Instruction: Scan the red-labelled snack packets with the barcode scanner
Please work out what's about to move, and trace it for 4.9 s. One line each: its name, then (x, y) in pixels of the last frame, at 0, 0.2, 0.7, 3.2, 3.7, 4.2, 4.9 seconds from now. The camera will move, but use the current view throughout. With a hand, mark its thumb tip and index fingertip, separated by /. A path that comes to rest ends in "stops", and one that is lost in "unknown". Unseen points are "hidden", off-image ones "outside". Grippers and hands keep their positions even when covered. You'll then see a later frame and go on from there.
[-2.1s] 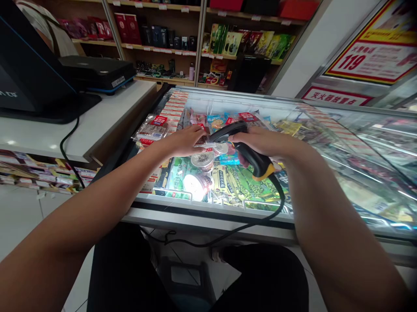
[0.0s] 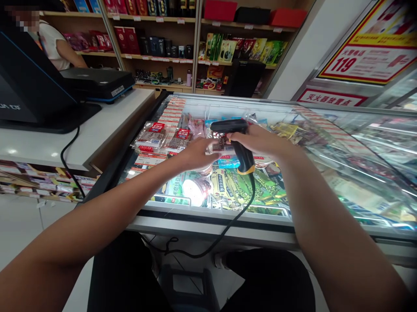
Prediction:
black and yellow barcode scanner: (239, 144) (245, 145) (264, 156) (254, 132) (249, 132) (235, 132) (243, 138)
red-labelled snack packet: (219, 144) (220, 145) (219, 141) (180, 136) (178, 140) (178, 140) hidden
red-labelled snack packet: hidden hidden (243, 128) (235, 132) (233, 134) (223, 143) (200, 130)
left hand: (222, 154)/(220, 140) (218, 163)/(221, 150) (218, 166)/(222, 150) (195, 153)/(193, 132) (220, 144)/(220, 142) (218, 138)/(223, 135) (192, 134)/(198, 118)
right hand: (226, 135)/(229, 139) (231, 136)/(235, 143) (243, 147)/(252, 150) (248, 121)/(253, 131) (243, 121)/(250, 135) (231, 117)/(227, 130) (230, 121)/(227, 133)

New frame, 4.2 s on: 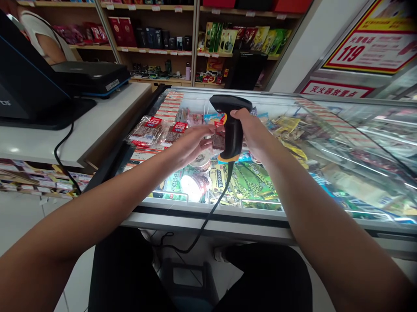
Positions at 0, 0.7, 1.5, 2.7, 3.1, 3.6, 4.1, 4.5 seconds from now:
black and yellow barcode scanner: (233, 126) (241, 131) (237, 133) hidden (253, 129) (253, 114) (260, 119) (253, 131)
red-labelled snack packet: (220, 137) (196, 125) (184, 121) (174, 132) (174, 132) (174, 132) hidden hidden
red-labelled snack packet: hidden hidden hidden hidden (236, 132) (235, 114) (205, 109) (199, 109)
left hand: (215, 132)/(220, 129) (188, 129)/(194, 112) (176, 118)/(181, 109) (213, 149)/(215, 131) (228, 139)/(228, 135) (212, 127)/(213, 130) (208, 125)/(206, 116) (202, 124)/(201, 115)

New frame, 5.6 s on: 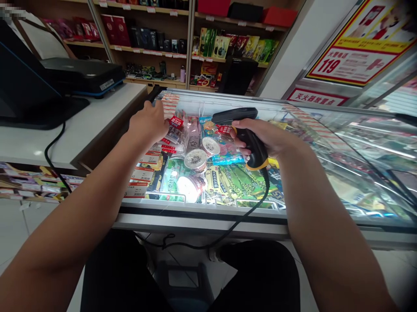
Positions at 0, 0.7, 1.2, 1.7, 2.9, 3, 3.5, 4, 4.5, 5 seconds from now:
black and yellow barcode scanner: (248, 134) (248, 129) (248, 132) hidden (241, 142) (241, 142) (242, 142) (243, 136) (243, 136) (259, 129)
red-labelled snack packet: hidden (229, 132) (228, 134) (218, 138) (190, 115) (190, 115) (188, 114) (144, 120) (144, 131) (145, 132)
red-labelled snack packet: hidden hidden hidden hidden hidden hidden hidden (224, 134) (224, 134) (234, 134)
left hand: (170, 123)/(165, 112) (191, 138)/(182, 129) (212, 143)/(208, 124) (217, 138)/(216, 139) (183, 120)/(191, 106) (184, 121)/(191, 106) (181, 115)/(188, 104) (144, 104)/(146, 113) (145, 120)/(141, 118) (154, 124)/(146, 121)
right hand: (230, 125)/(235, 136) (235, 120)/(239, 124) (239, 121)/(243, 130) unknown

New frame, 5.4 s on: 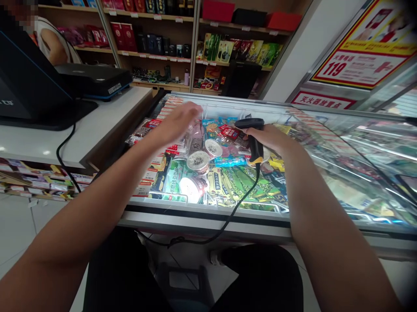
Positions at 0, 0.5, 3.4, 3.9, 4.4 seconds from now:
black and yellow barcode scanner: (254, 139) (244, 135) hidden hidden hidden
red-labelled snack packet: (235, 137) (224, 139) (149, 131) stops
left hand: (199, 109)/(204, 116) (224, 140)/(220, 139) (154, 127)/(144, 122) (158, 127)/(147, 122) (210, 121)/(212, 125)
right hand: (243, 131)/(245, 139) (232, 127)/(231, 131) unknown

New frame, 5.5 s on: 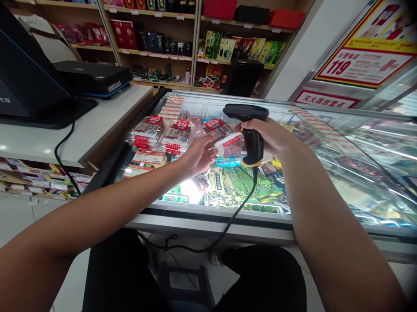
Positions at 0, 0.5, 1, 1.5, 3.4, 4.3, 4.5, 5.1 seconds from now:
black and yellow barcode scanner: (251, 133) (251, 141) (253, 140) (252, 138) (267, 148) (259, 141) stops
red-labelled snack packet: (222, 137) (193, 108) (196, 110) (179, 125) (175, 132) stops
red-labelled snack packet: hidden (231, 140) (231, 140) (231, 140) (211, 143) (205, 141) stops
left hand: (218, 133)/(215, 138) (195, 117)/(197, 109) (196, 120)/(199, 113) (176, 119)/(176, 102) (209, 168)/(216, 149) (217, 168)/(216, 155) (214, 166)/(213, 155) (224, 184)/(233, 174)
right hand: (238, 127)/(238, 127) (233, 136)/(235, 139) (234, 133)/(238, 142) (234, 132)/(237, 133) (244, 141)/(254, 154) unknown

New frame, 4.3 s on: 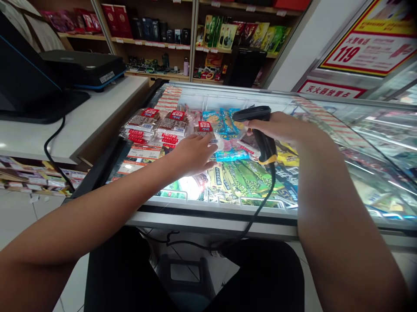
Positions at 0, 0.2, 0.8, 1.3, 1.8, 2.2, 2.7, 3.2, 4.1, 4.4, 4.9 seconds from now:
black and yellow barcode scanner: (262, 133) (261, 132) (262, 132) (251, 120) (253, 123) (247, 121) (245, 124) (246, 123) (244, 142) stops
red-labelled snack packet: (250, 141) (249, 141) (248, 146) (233, 140) (211, 136) (204, 135) stops
left hand: (217, 162)/(216, 149) (214, 161)/(213, 149) (224, 179)/(233, 169) (227, 146)/(229, 144) (206, 140)/(213, 129) (220, 170)/(219, 153) (219, 175)/(220, 153) (206, 162)/(220, 148) (209, 164)/(215, 152) stops

